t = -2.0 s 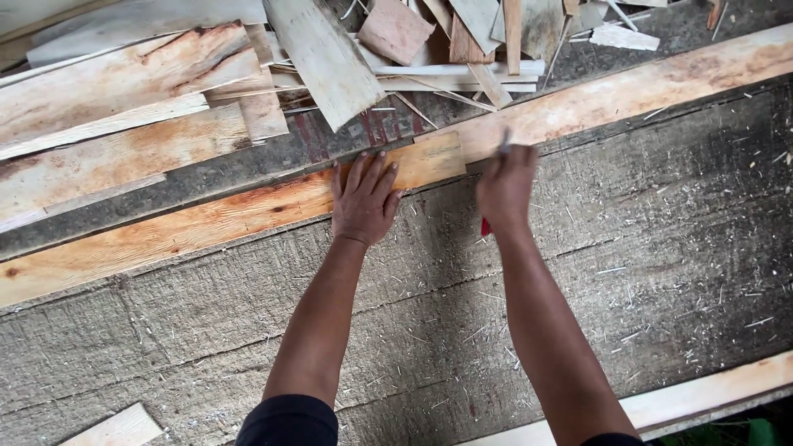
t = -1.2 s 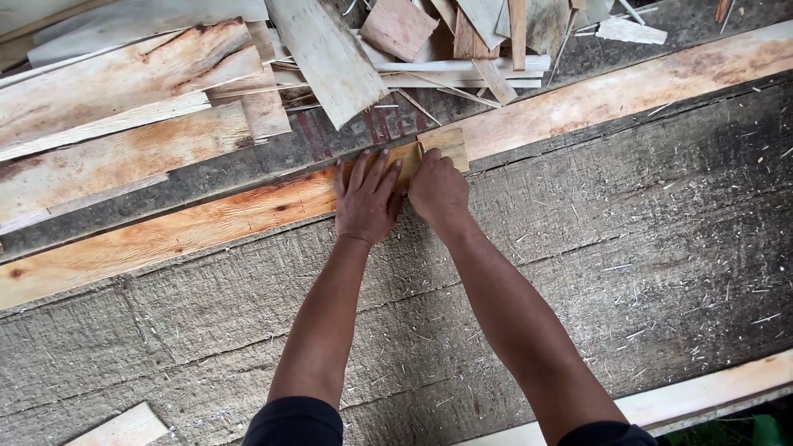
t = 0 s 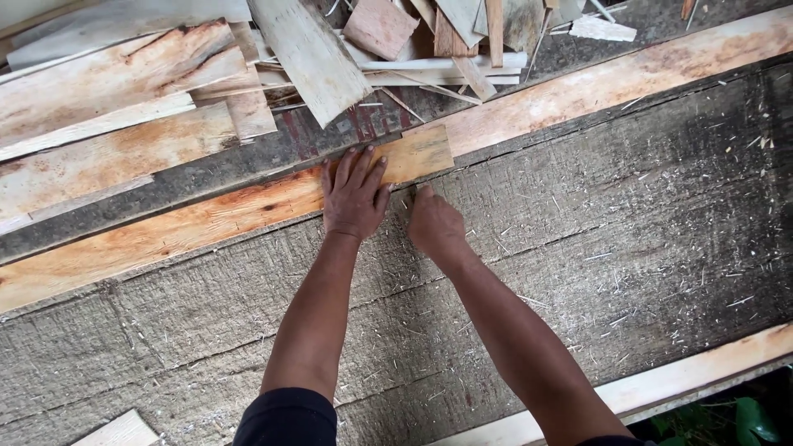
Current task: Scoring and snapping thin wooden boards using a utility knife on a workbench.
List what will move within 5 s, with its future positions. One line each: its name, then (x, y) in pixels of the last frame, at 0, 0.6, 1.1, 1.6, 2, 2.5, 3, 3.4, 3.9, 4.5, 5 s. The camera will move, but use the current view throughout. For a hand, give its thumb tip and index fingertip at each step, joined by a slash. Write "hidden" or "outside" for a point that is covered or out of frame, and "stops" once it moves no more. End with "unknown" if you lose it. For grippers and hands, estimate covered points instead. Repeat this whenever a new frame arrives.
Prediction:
red utility knife: (414, 201) (409, 156) (407, 154) (406, 153) (408, 167) (414, 189) (419, 209) (453, 247) (476, 304) (437, 247) (437, 250)
long orange knotted wood strip: (198, 224) (195, 225) (195, 224) (195, 224) (195, 226) (195, 225) (194, 225) (188, 259) (225, 354) (238, 356) (239, 359)
left hand: (390, 181)/(383, 158) (388, 183)/(385, 159) (389, 184)/(384, 160) (388, 183)/(383, 159) (388, 182)/(385, 159) (389, 183)/(383, 159) (391, 185)/(381, 159) (401, 217)/(399, 187) (416, 280)/(412, 254) (421, 271)/(419, 237) (424, 271)/(420, 237)
right hand: (419, 217)/(423, 210) (412, 174)/(416, 170) (411, 169)/(414, 169) (411, 169)/(412, 168) (413, 184)/(415, 181) (417, 206)/(426, 193) (418, 222)/(423, 219) (452, 222)/(448, 226) (468, 283)/(469, 288) (437, 261)/(444, 261) (436, 266)/(442, 262)

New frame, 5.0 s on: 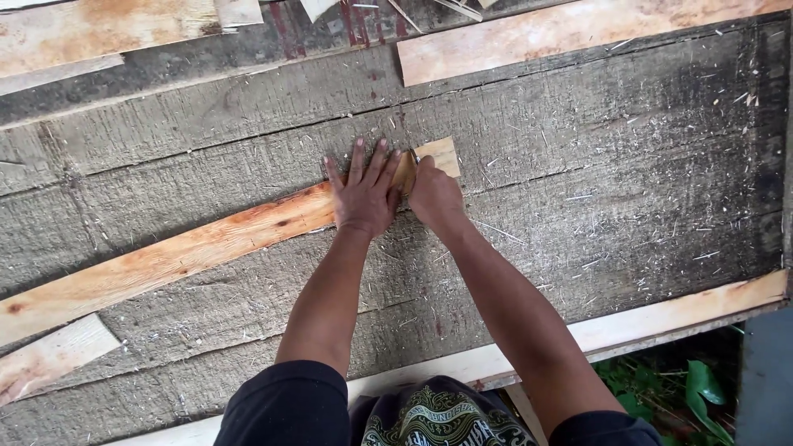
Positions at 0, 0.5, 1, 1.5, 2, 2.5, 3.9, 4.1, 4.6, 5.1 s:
red utility knife: (415, 166) (416, 164) (415, 164) (415, 165) (423, 189) (435, 213) (416, 167) (419, 178) (432, 219) (417, 166)
right hand: (413, 182)/(419, 181) (411, 181)/(419, 180) (413, 180)/(420, 178) (415, 181)/(420, 178) (420, 203)/(428, 202) (433, 227)/(440, 225) (413, 180)/(421, 179) (415, 192)/(425, 191) (429, 236)/(437, 231) (413, 184)/(423, 180)

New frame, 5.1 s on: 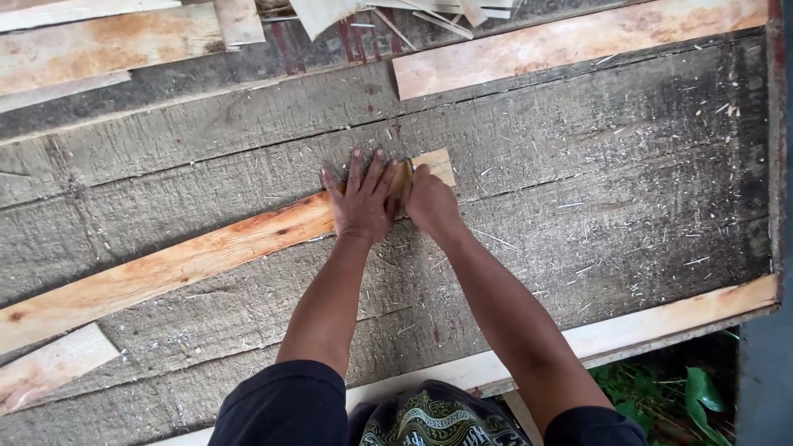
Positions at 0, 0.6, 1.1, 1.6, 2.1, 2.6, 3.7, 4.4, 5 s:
red utility knife: (410, 173) (411, 173) (410, 173) (414, 187) (421, 210) (458, 204) (423, 220) (393, 179) (388, 134)
long orange knotted wood strip: (201, 255) (200, 254) (201, 255) (200, 254) (202, 253) (199, 254) (185, 260) (124, 198) (124, 142)
small square wood offcut: hidden hidden hidden hidden (433, 171) (431, 172) (410, 247) stops
left hand: (396, 195)/(394, 161) (396, 193)/(395, 160) (397, 193)/(394, 160) (396, 194)/(394, 160) (396, 191)/(394, 159) (396, 191)/(393, 159) (268, 258)/(253, 211) (218, 203)/(217, 164) (218, 150)/(221, 110)
right hand: (407, 191)/(416, 188) (406, 188)/(416, 188) (407, 187)/(414, 187) (413, 199)/(421, 197) (424, 225)/(430, 220) (440, 189)/(462, 174) (409, 202)/(420, 192) (373, 166)/(389, 154) (370, 119)/(385, 112)

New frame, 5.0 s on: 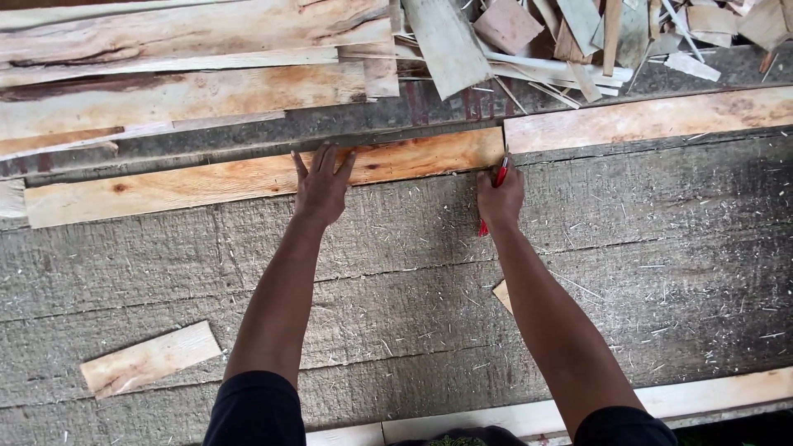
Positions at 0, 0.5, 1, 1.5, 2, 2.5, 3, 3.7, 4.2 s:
red utility knife: (494, 191) (496, 187) (497, 185) (499, 186) (501, 186) (502, 187) (498, 188) (536, 294) (515, 334)
long orange knotted wood strip: (269, 175) (269, 173) (265, 167) (264, 166) (263, 159) stops
small square wood offcut: (503, 295) (503, 295) (503, 295) (503, 295) (503, 295) (503, 295) (503, 295) (518, 297) (490, 321)
left hand: (342, 188)/(352, 156) (344, 186)/(351, 154) (345, 179)/(344, 150) (330, 179)/(284, 156) (306, 192)/(246, 179) (295, 195)/(235, 183) (294, 198)/(234, 186) (414, 348)/(393, 309) (415, 396)/(399, 368)
right hand: (481, 176)/(493, 171) (483, 177)/(499, 162) (487, 173)/(497, 167) (489, 173)/(497, 173) (490, 172)/(498, 173) (486, 174)/(498, 173) (487, 179)/(496, 175) (513, 308)/(537, 277) (499, 318)/(506, 304)

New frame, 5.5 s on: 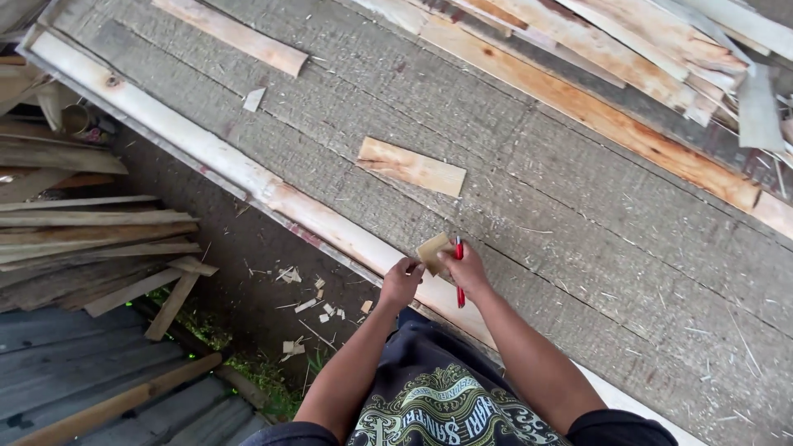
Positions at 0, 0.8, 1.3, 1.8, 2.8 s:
red utility knife: (460, 270) (412, 159) (366, 147) (314, 136) (260, 104)
small square wood offcut: (435, 253) (391, 162) (317, 125) (272, 103) (237, 70)
short pale board with brown streak: (411, 166) (413, 167) (337, 149) (286, 128) (248, 105)
left hand: (422, 266)/(420, 267) (322, 207)/(323, 210) (307, 164)/(312, 167) (268, 115)/(274, 123) (248, 94)/(254, 103)
right hand: (436, 253)/(445, 244) (399, 179)/(415, 158) (343, 135)/(349, 135) (296, 117)/(309, 117) (249, 89)/(256, 95)

